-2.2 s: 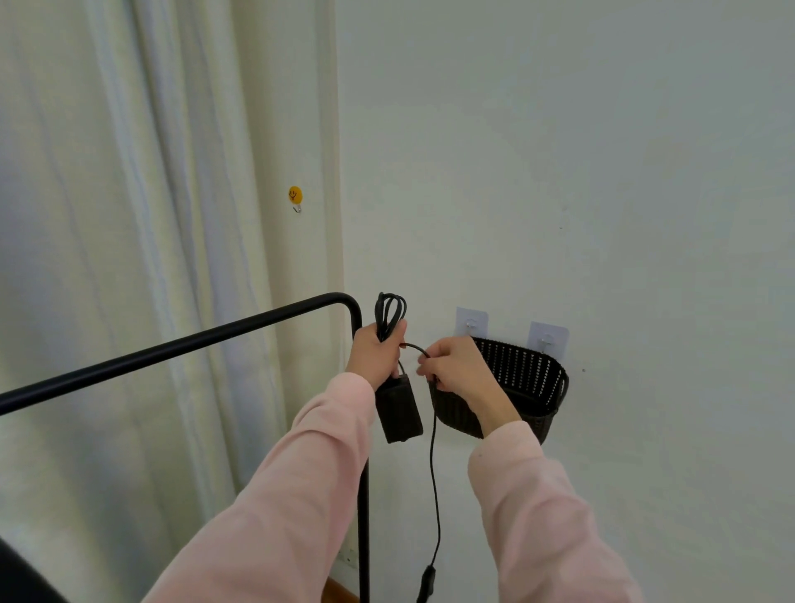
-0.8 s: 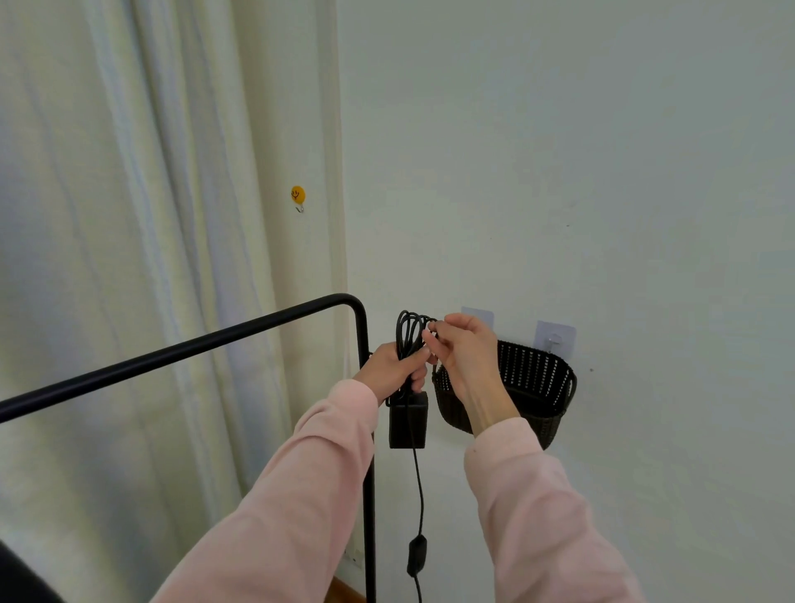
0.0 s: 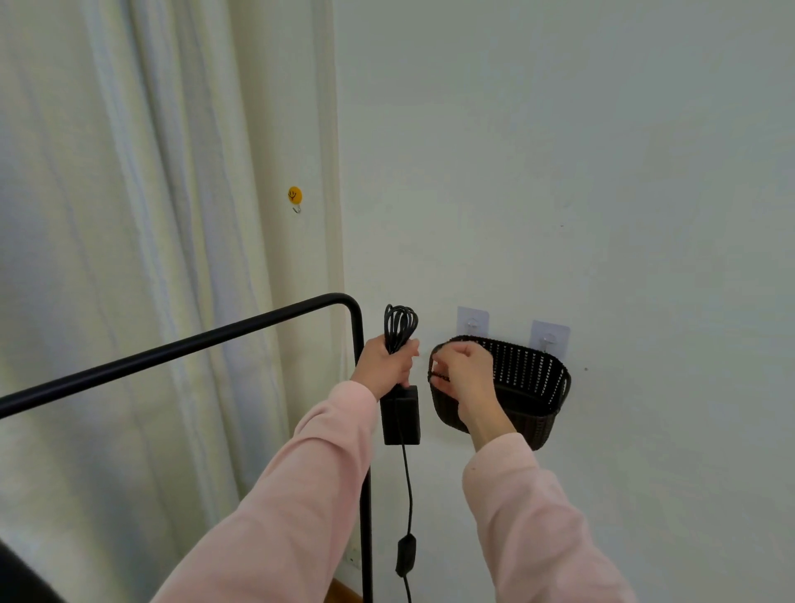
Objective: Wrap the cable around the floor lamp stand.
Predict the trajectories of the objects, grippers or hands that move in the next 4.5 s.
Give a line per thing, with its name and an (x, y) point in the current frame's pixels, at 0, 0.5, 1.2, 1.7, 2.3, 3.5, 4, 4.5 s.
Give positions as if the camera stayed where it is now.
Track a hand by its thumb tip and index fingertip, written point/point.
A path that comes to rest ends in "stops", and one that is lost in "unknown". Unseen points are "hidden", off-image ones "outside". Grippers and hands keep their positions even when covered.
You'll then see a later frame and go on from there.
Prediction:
left hand: (416, 343)/(416, 355) (405, 329)/(406, 344) (417, 340)/(412, 356) (424, 350)/(421, 364) (417, 343)/(412, 358) (438, 358)/(432, 363) (422, 350)/(421, 368) (405, 330)/(407, 345)
right hand: (437, 358)/(436, 350) (406, 458)/(403, 431) (423, 415)/(421, 396) (427, 391)/(431, 365) (427, 386)/(427, 381) (430, 329)/(425, 333) (426, 327)/(422, 331) (400, 460)/(391, 455)

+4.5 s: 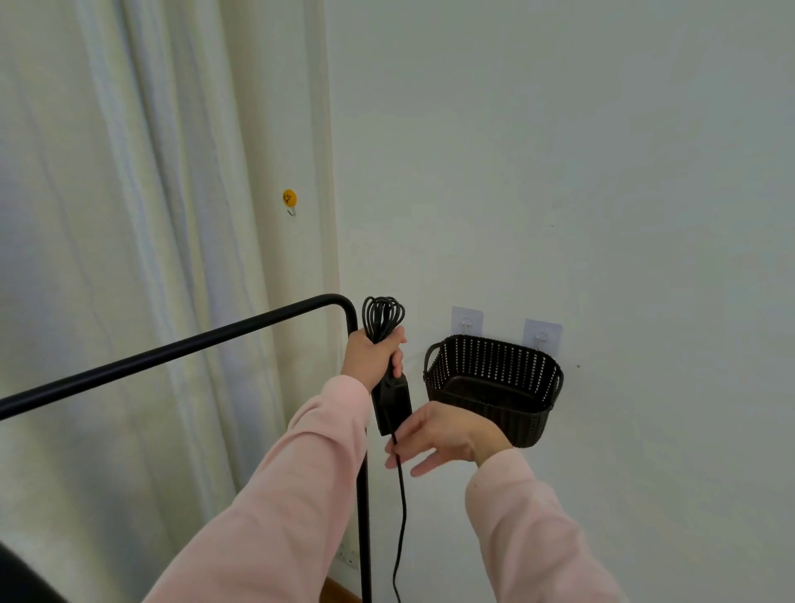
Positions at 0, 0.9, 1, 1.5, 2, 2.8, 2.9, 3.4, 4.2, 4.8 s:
black power cable with adapter: (389, 375) (390, 386) (391, 388) (396, 388) (390, 389) (396, 390) (397, 390) (401, 387) (391, 383) (388, 388)
left hand: (399, 330)/(401, 345) (416, 349)/(414, 369) (419, 352)/(415, 372) (424, 349)/(420, 371) (415, 347)/(414, 366) (435, 373)/(430, 369) (435, 373)/(428, 370) (415, 361)/(417, 378) (405, 335)/(393, 352) (407, 340)/(395, 359)
right hand: (396, 457)/(387, 453) (410, 386)/(418, 396) (410, 379)/(410, 388) (427, 378)/(420, 360) (428, 356)/(426, 371) (421, 332)/(428, 340) (419, 332)/(426, 340) (421, 330)/(419, 336) (428, 445)/(409, 439) (427, 444)/(416, 439)

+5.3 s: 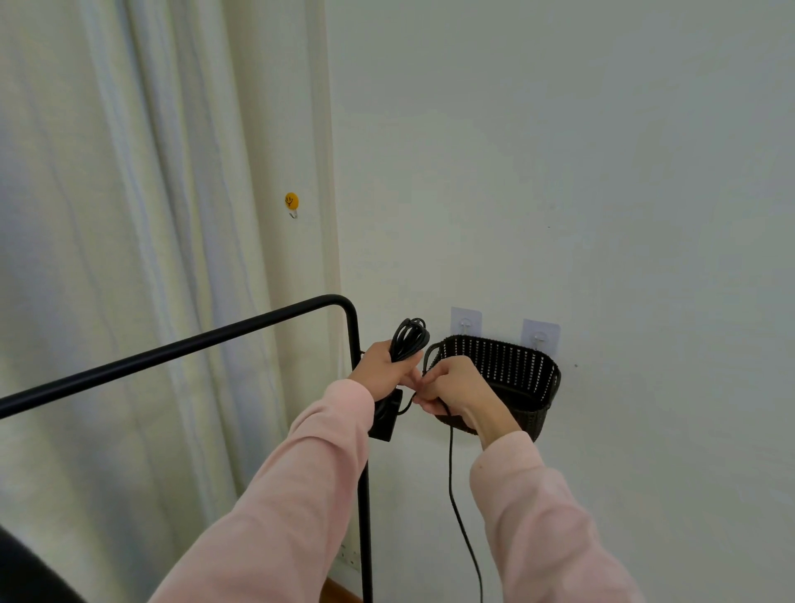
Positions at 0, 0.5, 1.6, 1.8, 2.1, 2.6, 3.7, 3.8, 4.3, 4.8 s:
left hand: (420, 353)/(419, 367) (415, 347)/(409, 364) (422, 351)/(423, 366) (423, 357)/(421, 366) (422, 366)/(413, 381) (411, 353)/(403, 375) (410, 357)/(403, 373) (411, 359)/(405, 373) (416, 359)/(413, 373) (413, 348)/(395, 372)
right hand: (425, 402)/(422, 392) (414, 389)/(413, 371) (424, 347)/(419, 344) (424, 346)/(421, 334) (421, 346)/(416, 336) (424, 380)/(415, 364) (408, 402)/(413, 409) (412, 398)/(411, 404) (415, 398)/(415, 398) (423, 359)/(425, 369)

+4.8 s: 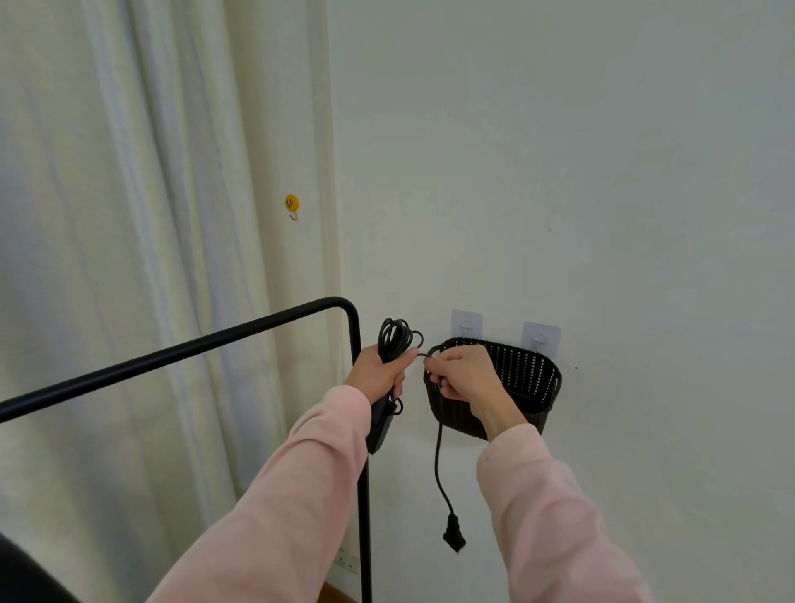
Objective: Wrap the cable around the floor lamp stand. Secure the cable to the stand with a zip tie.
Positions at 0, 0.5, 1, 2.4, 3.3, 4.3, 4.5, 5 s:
black power cable with adapter: (389, 388) (394, 390) (401, 391) (386, 383) (412, 374) (417, 372) stops
black elastic tie loop: hidden hidden hidden hidden hidden (453, 334) (457, 329) (418, 333)
left hand: (415, 350)/(398, 374) (432, 372)/(426, 368) (419, 371)/(419, 377) (402, 353)/(395, 359) (423, 339)/(424, 356) (436, 341)/(432, 353) (434, 341)/(428, 353) (437, 350)/(442, 356)
right hand: (425, 361)/(428, 371) (432, 360)/(428, 362) (420, 347)/(415, 345) (413, 396)/(413, 379) (488, 386)/(486, 386) (451, 325)/(449, 324) (457, 321)/(448, 313) (410, 332)/(410, 307)

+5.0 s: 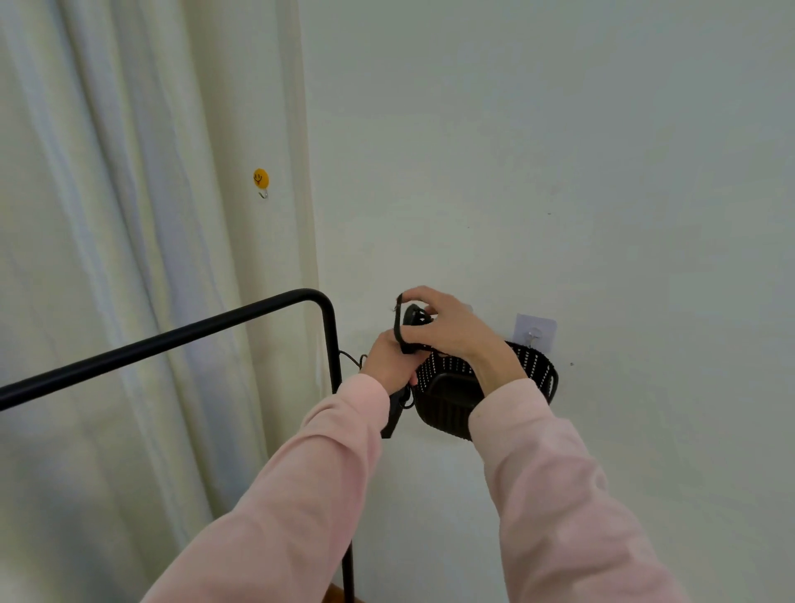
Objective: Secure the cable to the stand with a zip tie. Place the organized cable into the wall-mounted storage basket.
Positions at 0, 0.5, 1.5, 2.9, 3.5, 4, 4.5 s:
black power cable with adapter: (402, 373) (402, 375) (393, 374) (403, 357) (361, 308) (463, 344) (478, 377)
black elastic tie loop: (401, 331) (412, 354) (426, 344) (416, 332) (336, 276) (449, 327) hidden
left hand: (423, 348)/(428, 355) (419, 361)/(425, 358) (413, 340)/(405, 348) (416, 356)/(425, 351) (357, 282)/(361, 277) (448, 335)/(441, 326) (461, 353)/(454, 352)
right hand: (392, 330)/(393, 300) (392, 349)/(418, 319) (403, 342)/(401, 354) (414, 297)/(409, 306) (385, 376)/(391, 336) (499, 376)/(500, 344) (498, 386)/(490, 390)

